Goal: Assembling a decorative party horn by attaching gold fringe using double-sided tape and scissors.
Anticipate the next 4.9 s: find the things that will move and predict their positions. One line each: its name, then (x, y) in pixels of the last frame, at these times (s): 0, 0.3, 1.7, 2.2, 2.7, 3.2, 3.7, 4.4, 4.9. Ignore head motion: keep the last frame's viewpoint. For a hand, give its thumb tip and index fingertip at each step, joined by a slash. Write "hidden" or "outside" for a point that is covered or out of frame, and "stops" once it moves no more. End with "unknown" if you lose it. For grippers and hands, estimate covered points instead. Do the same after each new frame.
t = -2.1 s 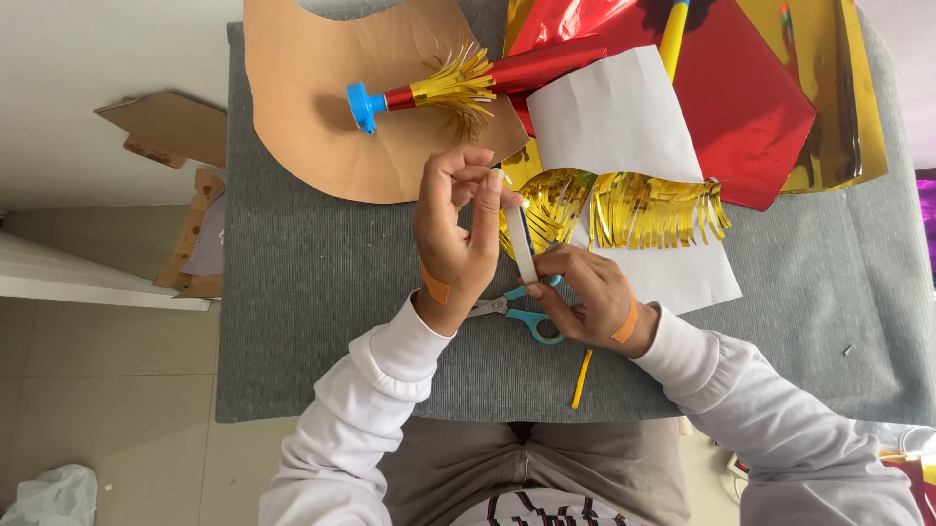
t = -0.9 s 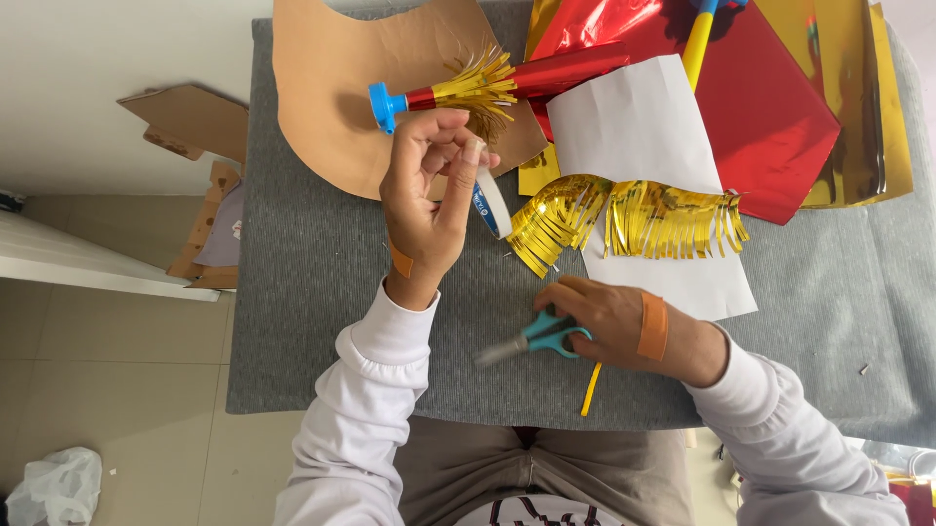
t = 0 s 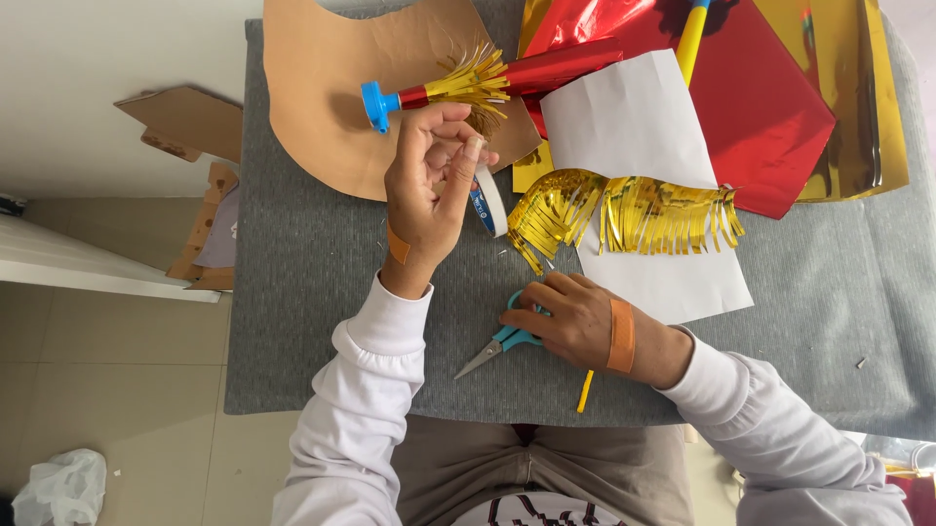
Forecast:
roll of double-sided tape: (487, 202) (486, 201) (505, 248) (495, 248) (492, 255) (505, 258) stops
teal-handled scissors: (505, 339) (509, 341) (577, 232) (575, 231) (568, 243) (569, 245) (562, 242) (556, 248) (561, 251)
left hand: (470, 143)/(463, 111) (473, 144)/(465, 112) (517, 189)/(517, 133) (520, 191)/(520, 137) (518, 190)/(524, 136) (511, 190)/(524, 125) (506, 177)/(516, 117) (522, 180)/(540, 122) (538, 184)/(519, 116)
right hand: (532, 320)/(507, 320) (528, 316)/(507, 318) (596, 251)/(585, 210) (600, 252)/(585, 218) (588, 269)/(573, 226) (575, 285)/(569, 224) (567, 280)/(562, 230) (570, 289)/(569, 240) (556, 304)/(571, 237)

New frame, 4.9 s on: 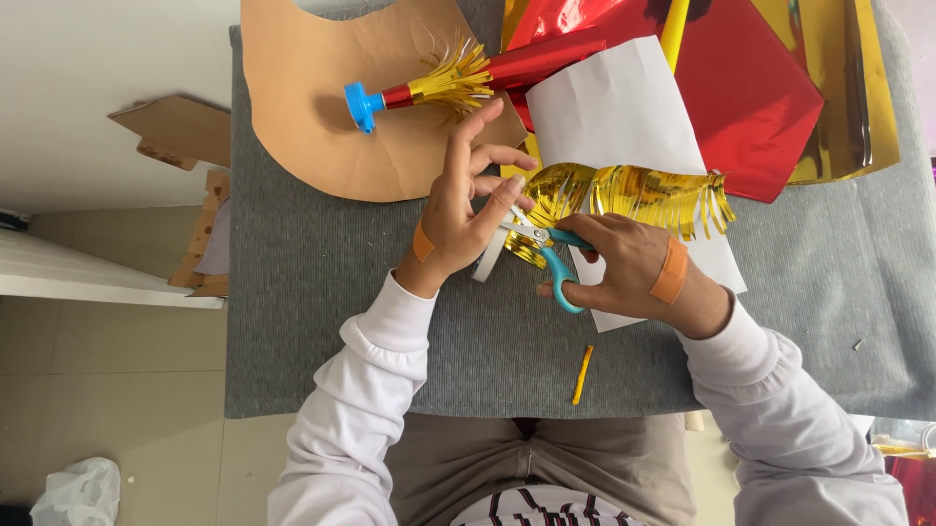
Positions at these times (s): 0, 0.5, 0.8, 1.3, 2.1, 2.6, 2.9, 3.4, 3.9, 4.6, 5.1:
roll of double-sided tape: (490, 251) (488, 263) (489, 262) (423, 280) stops
teal-handled scissors: (548, 244) (557, 248) (557, 247) (533, 301) (525, 333) stops
left hand: (519, 178)/(498, 110) (530, 199)/(520, 119) (530, 196)/(518, 118) (499, 163)/(489, 110) (530, 202)/(521, 137) (560, 259)/(539, 150) (561, 258)/(540, 154) (567, 243)/(544, 151) (566, 225)/(562, 193) (489, 162)/(499, 134) (393, 120)/(393, 98)
right hand: (546, 297)/(559, 230) (573, 286)/(563, 240) (579, 276)/(566, 242) (570, 331)/(526, 270) (532, 317)/(557, 307) (571, 263)/(555, 236) (563, 244)/(554, 243) (617, 188)/(610, 195) (524, 264)/(544, 255) (538, 247)/(562, 209) (445, 310)/(448, 303)

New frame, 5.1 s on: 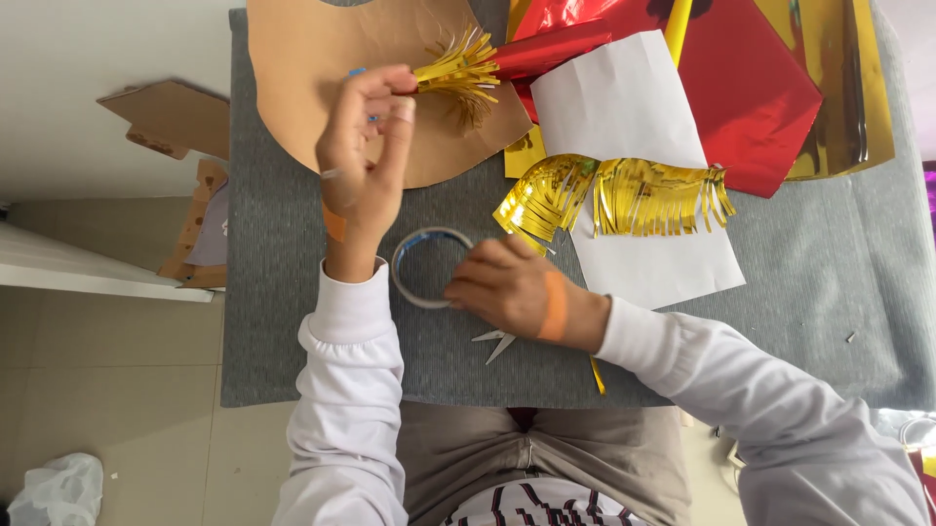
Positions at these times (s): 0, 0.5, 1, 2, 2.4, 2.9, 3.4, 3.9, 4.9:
roll of double-sided tape: (433, 267) (565, 175) (559, 192) (585, 194) (582, 188) (560, 205) (578, 197) (577, 198) (478, 222)
teal-handled scissors: (505, 338) (505, 338) (505, 338) (505, 338) (505, 338) (505, 338) (505, 338) (505, 338) (525, 318)
left hand: (405, 103)/(406, 81) (563, 211)/(581, 200) (563, 201)/(574, 203) (581, 210)/(585, 196) (578, 211)/(579, 202) (532, 189)/(546, 169) (576, 216)/(581, 194) (565, 206)/(571, 206) (482, 164)/(479, 171)
right hand: (449, 299)/(452, 293) (570, 231)/(575, 221) (571, 243)/(570, 239) (600, 224)/(583, 214) (586, 227)/(574, 214) (562, 240)/(555, 226) (583, 232)/(574, 215) (578, 233)/(569, 220) (568, 333)/(533, 315)

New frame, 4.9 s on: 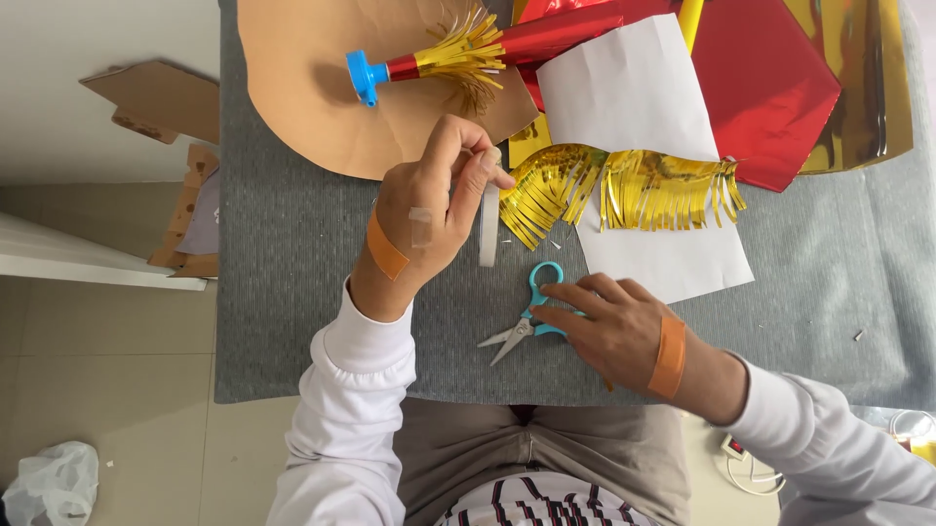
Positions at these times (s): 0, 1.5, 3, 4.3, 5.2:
roll of double-sided tape: (488, 222) (510, 247) (534, 254) (552, 306) (545, 331)
teal-handled scissors: (534, 320) (587, 228) (589, 224) (610, 289) (612, 302)
left hand: (490, 158)/(487, 165) (522, 190)/(511, 193) (519, 166)/(517, 183) (562, 218)/(569, 222) (585, 236)/(584, 249)
right hand: (573, 329)/(538, 311) (616, 266)/(600, 207) (566, 274)/(604, 189) (633, 363)/(603, 274) (645, 373)/(606, 293)

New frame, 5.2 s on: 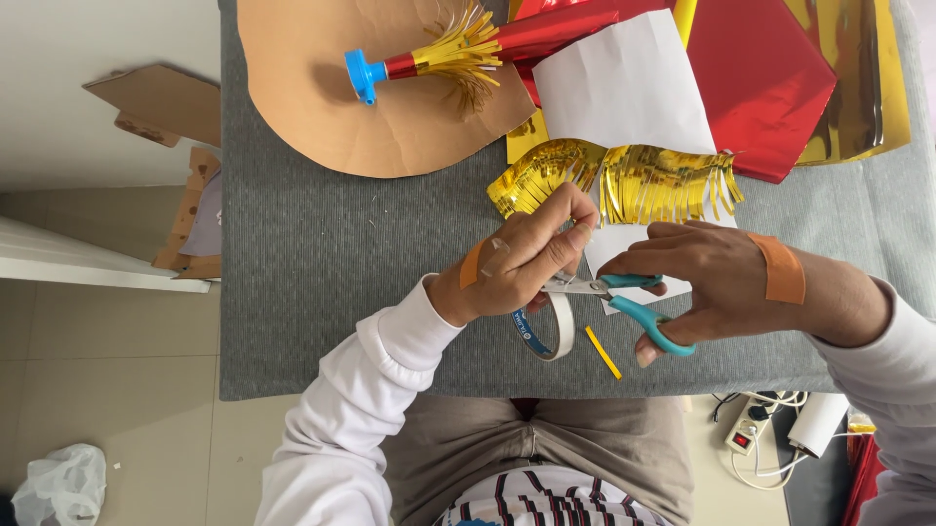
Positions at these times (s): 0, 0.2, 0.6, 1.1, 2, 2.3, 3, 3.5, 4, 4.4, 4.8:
roll of double-sided tape: (543, 321) (527, 308) (535, 312) (532, 309) (532, 311) (547, 315) (550, 318) (534, 311) stops
left hand: (581, 226)/(581, 240) (565, 207)/(567, 222) (571, 212)/(571, 230) (571, 208)/(572, 223) (570, 215)/(569, 226) (581, 224)/(584, 236) (586, 233)/(581, 248) (575, 215)/(570, 234) stops
right hand: (644, 364)/(604, 286) (644, 378)/(599, 288) (641, 336)/(613, 290) (631, 348)/(613, 296) (626, 375)/(592, 292) (623, 376)/(589, 293) (621, 371)/(639, 303) (620, 374)/(605, 285) (626, 363)/(661, 309) (627, 370)/(652, 303) (619, 353)/(641, 298)

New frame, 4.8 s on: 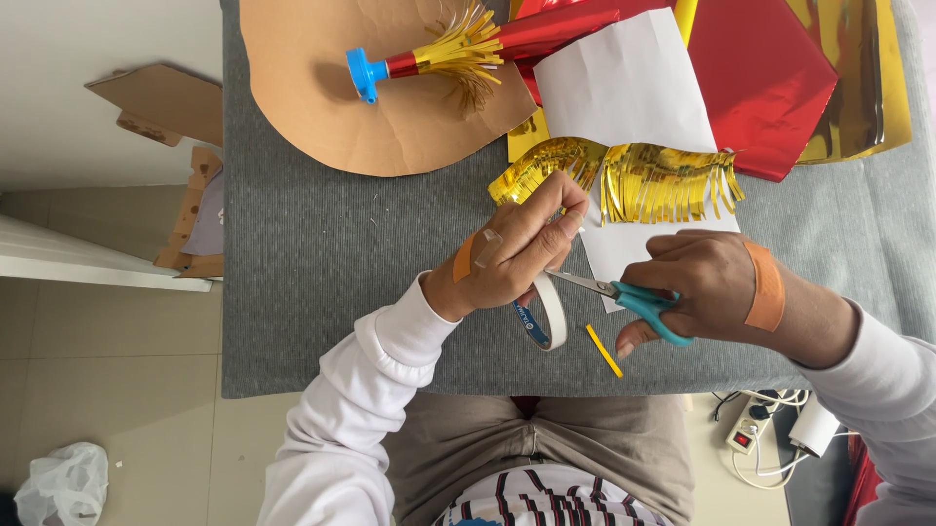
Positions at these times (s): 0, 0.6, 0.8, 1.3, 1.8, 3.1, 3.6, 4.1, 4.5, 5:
roll of double-sided tape: (540, 310) (541, 311) (546, 300) (538, 274) (544, 271) (613, 198) (611, 192) (508, 253) (481, 264) (483, 264)
teal-handled scissors: (620, 294) (617, 290) (610, 286) (574, 316) (542, 304) stops
left hand: (578, 218)/(571, 232) (577, 217)/(571, 234) (573, 208)/(570, 227) (526, 184)/(550, 187) (529, 188)/(549, 189) (575, 201)/(579, 188) (571, 189)/(564, 199) (480, 121)/(492, 131) (494, 129)/(498, 137) (583, 190)/(569, 172)
right hand: (620, 351)/(642, 297) (609, 340)/(648, 297) (618, 344)/(625, 273) (611, 336)/(603, 313) (582, 250)/(572, 237) (573, 195)/(585, 195) (582, 196)/(586, 208) (509, 287)/(508, 279) (500, 323)/(504, 313) (576, 208)/(584, 191)

